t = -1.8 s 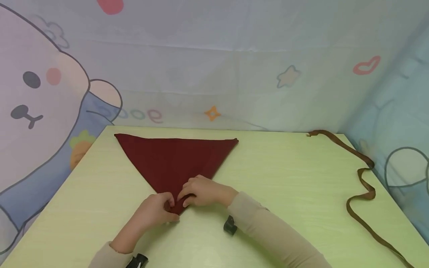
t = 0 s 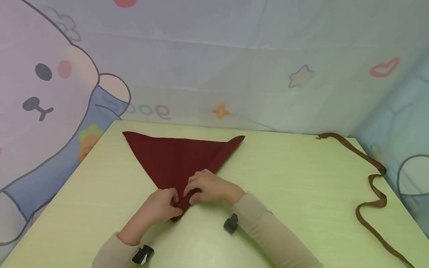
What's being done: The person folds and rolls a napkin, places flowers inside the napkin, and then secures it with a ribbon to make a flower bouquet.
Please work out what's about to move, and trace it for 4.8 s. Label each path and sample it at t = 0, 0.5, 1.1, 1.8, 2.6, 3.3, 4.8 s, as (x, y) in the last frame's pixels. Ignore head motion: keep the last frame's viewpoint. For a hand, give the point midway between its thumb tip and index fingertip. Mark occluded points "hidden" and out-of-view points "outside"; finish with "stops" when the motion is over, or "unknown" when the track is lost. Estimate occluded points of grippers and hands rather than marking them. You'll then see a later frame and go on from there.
dark red cloth napkin: (182, 164) (182, 164) (187, 165) (196, 166) (232, 178) (244, 178) (243, 178)
left hand: (180, 205) (179, 207) (176, 205) (176, 204) (191, 204) (201, 204) (209, 201)
right hand: (188, 196) (189, 194) (190, 195) (194, 197) (211, 207) (228, 204) (234, 204)

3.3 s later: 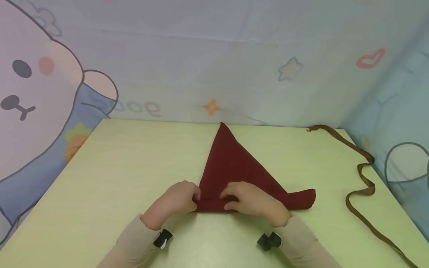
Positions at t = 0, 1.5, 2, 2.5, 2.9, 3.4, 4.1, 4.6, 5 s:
left hand: (193, 201) (201, 197) stops

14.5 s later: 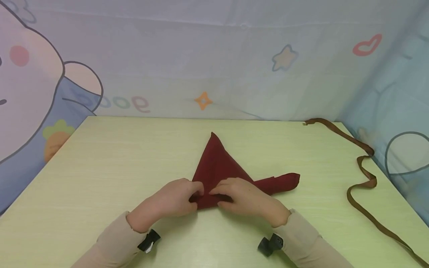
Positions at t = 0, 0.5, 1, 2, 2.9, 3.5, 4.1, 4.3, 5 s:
left hand: (196, 197) (198, 199) (198, 197) (198, 193) (197, 192) (198, 190) stops
right hand: (214, 195) (213, 195) (213, 195) (214, 193) (214, 191) (215, 189) (215, 189) (216, 188) (217, 186)

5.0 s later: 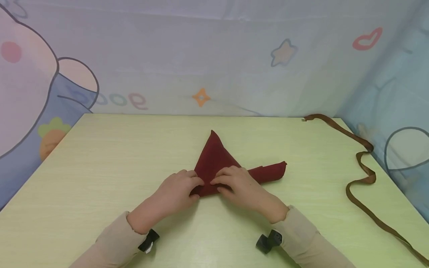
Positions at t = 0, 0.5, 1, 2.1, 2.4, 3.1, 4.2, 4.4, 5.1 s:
left hand: (198, 187) (198, 187) (196, 188) (193, 191) (196, 199) stops
right hand: (215, 183) (214, 184) (215, 183) (217, 185) (217, 190) (217, 193) stops

